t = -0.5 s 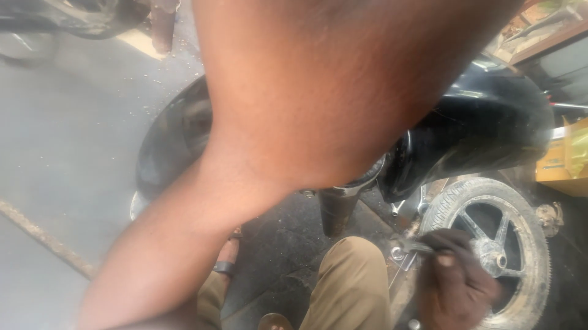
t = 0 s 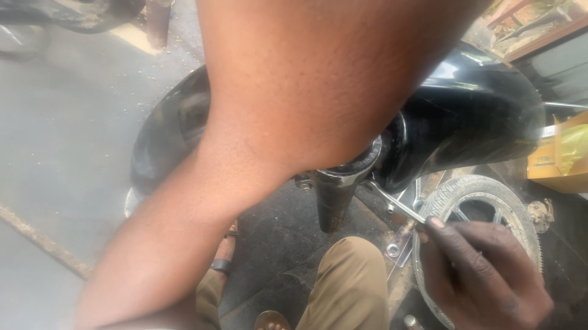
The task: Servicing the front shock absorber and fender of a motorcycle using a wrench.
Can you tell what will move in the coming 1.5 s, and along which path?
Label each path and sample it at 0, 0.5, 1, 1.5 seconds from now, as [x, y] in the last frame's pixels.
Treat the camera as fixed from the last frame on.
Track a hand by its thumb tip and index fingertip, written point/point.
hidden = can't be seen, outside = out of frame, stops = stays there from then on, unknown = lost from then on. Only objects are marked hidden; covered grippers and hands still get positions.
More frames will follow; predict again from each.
small silver wrench: [404, 208] [396, 212] [385, 202] [380, 203]
left hand: [229, 70]/[222, 82] [236, 61]/[227, 75] [266, 41]/[244, 67] [325, 21]/[278, 63]
right hand: [430, 237]/[440, 225] [408, 237]/[411, 223] [399, 219]/[405, 198] [384, 216]/[393, 201]

